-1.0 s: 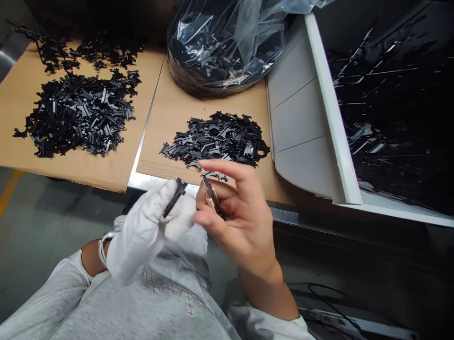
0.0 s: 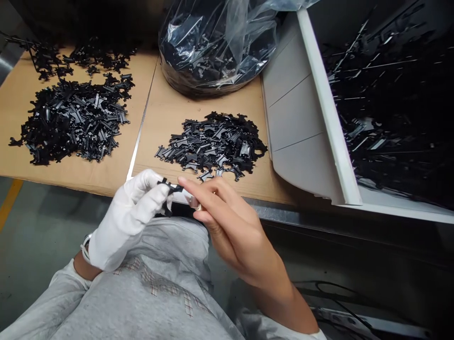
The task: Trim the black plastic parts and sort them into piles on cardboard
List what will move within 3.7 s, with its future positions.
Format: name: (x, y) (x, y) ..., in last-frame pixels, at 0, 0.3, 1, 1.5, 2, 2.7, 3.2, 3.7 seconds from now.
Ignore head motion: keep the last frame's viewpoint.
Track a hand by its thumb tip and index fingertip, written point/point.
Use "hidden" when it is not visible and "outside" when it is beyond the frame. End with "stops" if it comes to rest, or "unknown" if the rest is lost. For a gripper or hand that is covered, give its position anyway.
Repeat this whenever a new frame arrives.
small metal trimming knife: (190, 199) (189, 200) (241, 170) (266, 191) (229, 173) (186, 171) (218, 169) (207, 180)
black plastic part: hidden hidden hidden hidden hidden (158, 177) (185, 171) (191, 183)
left hand: (173, 181)/(161, 198) (184, 183)/(163, 201) (175, 158)/(171, 168) (199, 135)/(185, 130) (106, 150)/(106, 147) (167, 175)/(163, 162) (193, 157)/(175, 187) (196, 173)/(196, 188)
right hand: (195, 208)/(173, 179) (195, 203)/(171, 173) (234, 175)/(219, 154) (256, 176)/(242, 169) (220, 177)/(211, 178) (162, 161)/(158, 167) (210, 166)/(178, 161) (195, 192)/(184, 142)

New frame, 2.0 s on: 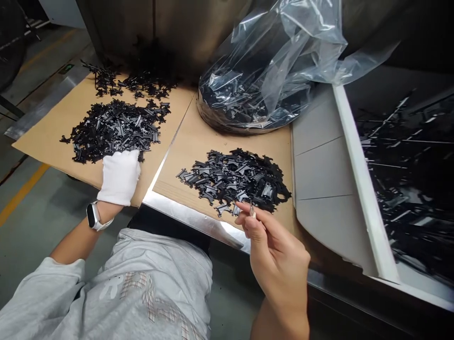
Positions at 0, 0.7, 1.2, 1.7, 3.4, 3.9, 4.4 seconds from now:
small metal trimming knife: (252, 212) (210, 199) (245, 208) (235, 215) (239, 242) (249, 247) (242, 250)
black plastic part: hidden (184, 199) (212, 200) (214, 212) hidden (219, 231) (205, 232)
left hand: (135, 161)/(135, 157) (192, 199)/(192, 186) (222, 189)/(197, 212) (220, 204)/(218, 219) unknown
right hand: (242, 214)/(232, 212) (191, 185)/(184, 189) (238, 203)/(206, 189) (221, 223)/(219, 177) (228, 253)/(205, 204) (233, 255)/(219, 203) (225, 253)/(208, 225)

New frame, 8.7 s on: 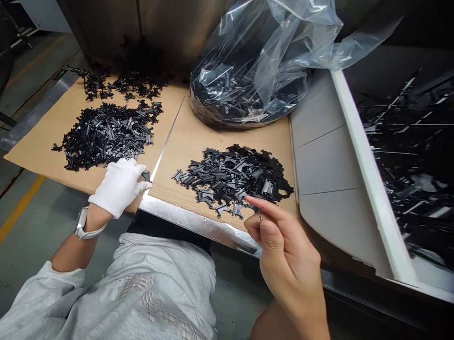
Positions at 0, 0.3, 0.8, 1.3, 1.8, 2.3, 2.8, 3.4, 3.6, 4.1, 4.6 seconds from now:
small metal trimming knife: (260, 218) (231, 215) (250, 230) (222, 235) (220, 240) (221, 240) (219, 239) (216, 231) (243, 237) (254, 226) (242, 234)
black plastic part: (146, 177) (162, 184) (205, 219) (206, 225) (206, 233) (205, 232) (203, 232) (195, 227) (200, 229) (204, 229) (202, 221)
left hand: (146, 182)/(144, 175) (165, 184)/(165, 185) (187, 198)/(192, 224) (213, 210)/(215, 235) (204, 218)/(221, 243) unknown
right hand: (260, 216)/(243, 199) (221, 210)/(205, 199) (218, 215)/(205, 211) (210, 242)/(201, 191) (204, 241)/(191, 209) (210, 245)/(191, 210) (209, 245)/(191, 209) (207, 234)/(190, 208) (208, 250)/(195, 208) (230, 220)/(222, 225) (249, 243)/(213, 205)

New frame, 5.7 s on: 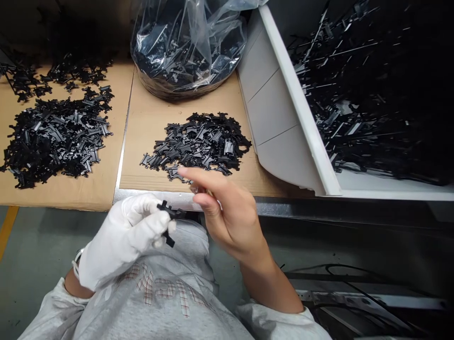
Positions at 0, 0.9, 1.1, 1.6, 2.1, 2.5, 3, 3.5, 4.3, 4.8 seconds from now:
small metal trimming knife: (200, 192) (231, 179) (229, 184) (192, 197) (206, 188) (180, 202) (178, 218) (184, 221) stops
black plastic part: hidden hidden hidden (123, 169) (170, 193) (172, 200) (176, 212) (178, 215) stops
left hand: (173, 205)/(165, 228) (99, 160)/(87, 160) (99, 160)/(93, 163) (131, 163)/(124, 167) (149, 178)/(164, 201) unknown
right hand: (188, 199)/(165, 177) (227, 178)/(213, 164) (221, 181)/(208, 167) (188, 179)/(170, 176) (173, 179)/(170, 187) (176, 212)/(156, 166) (170, 227)/(152, 192) (175, 233)/(156, 192) (174, 232)/(153, 193) (180, 236)/(151, 191)

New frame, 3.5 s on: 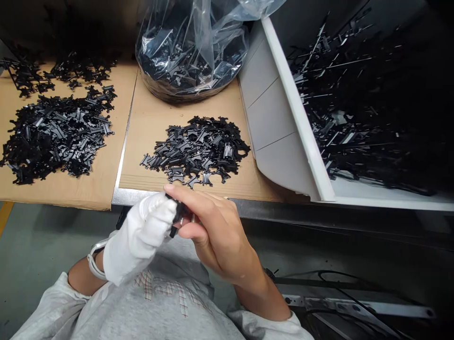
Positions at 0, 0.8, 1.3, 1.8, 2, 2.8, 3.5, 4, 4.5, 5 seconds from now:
small metal trimming knife: (184, 220) (181, 220) (184, 220) (215, 199) (214, 199) (219, 196) (253, 181) (236, 190) (216, 185) (204, 199)
black plastic part: (177, 214) (175, 215) (174, 216) (180, 215) (182, 201) (179, 213) hidden hidden hidden hidden
black plastic part: hidden hidden hidden hidden hidden hidden hidden (68, 139) (184, 183) (182, 193)
right hand: (175, 231)/(157, 191) (175, 231)/(154, 192) (180, 234)/(152, 190) (176, 199)/(181, 207) (184, 200)/(182, 205) (202, 196)/(186, 173) (246, 178)/(241, 155) (228, 178)/(217, 163) (185, 173)/(177, 178) (212, 215)/(184, 163)

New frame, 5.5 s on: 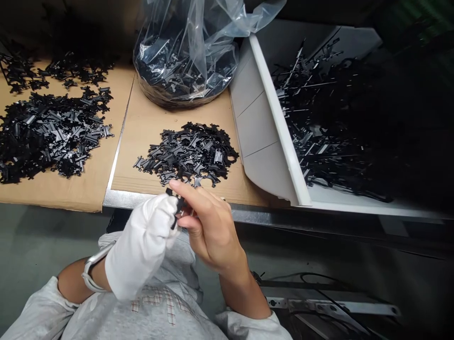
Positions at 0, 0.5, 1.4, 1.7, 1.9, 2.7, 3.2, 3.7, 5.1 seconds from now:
small metal trimming knife: (184, 213) (183, 219) (187, 220) (188, 218) (192, 220) (216, 199) (219, 199) (192, 206) (220, 195)
left hand: (172, 201)/(175, 224) (172, 206)/(180, 243) unknown
right hand: (174, 219)/(159, 179) (177, 229)/(158, 188) (182, 230)/(164, 198) (188, 224)/(166, 196) (191, 230)/(168, 196) (194, 198)/(186, 206) (206, 199)/(184, 202) (189, 210)/(170, 191) (208, 181)/(194, 173)

